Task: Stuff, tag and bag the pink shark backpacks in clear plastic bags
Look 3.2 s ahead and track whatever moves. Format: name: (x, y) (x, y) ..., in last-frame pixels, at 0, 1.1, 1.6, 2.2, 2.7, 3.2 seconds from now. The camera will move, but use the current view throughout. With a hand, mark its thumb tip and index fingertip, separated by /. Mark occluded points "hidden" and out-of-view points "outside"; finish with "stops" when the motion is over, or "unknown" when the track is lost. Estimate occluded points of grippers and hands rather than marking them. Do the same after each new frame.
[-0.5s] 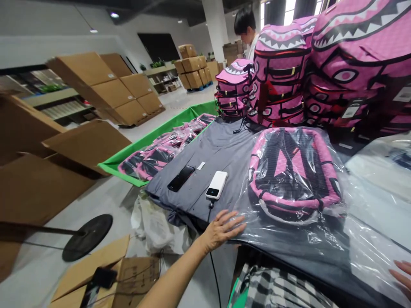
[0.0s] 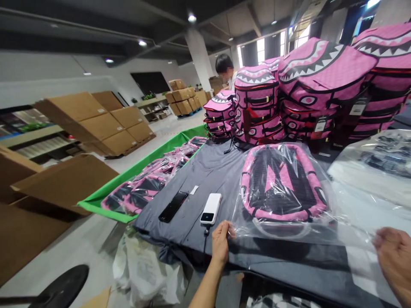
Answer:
strip of clear tape: hidden hidden hidden outside (364, 267) (294, 193)
left hand: (226, 221)/(234, 227) (271, 215)/(266, 218) (273, 212)/(266, 220) (273, 215)/(261, 220) (274, 213)/(265, 221) (272, 212)/(266, 218)

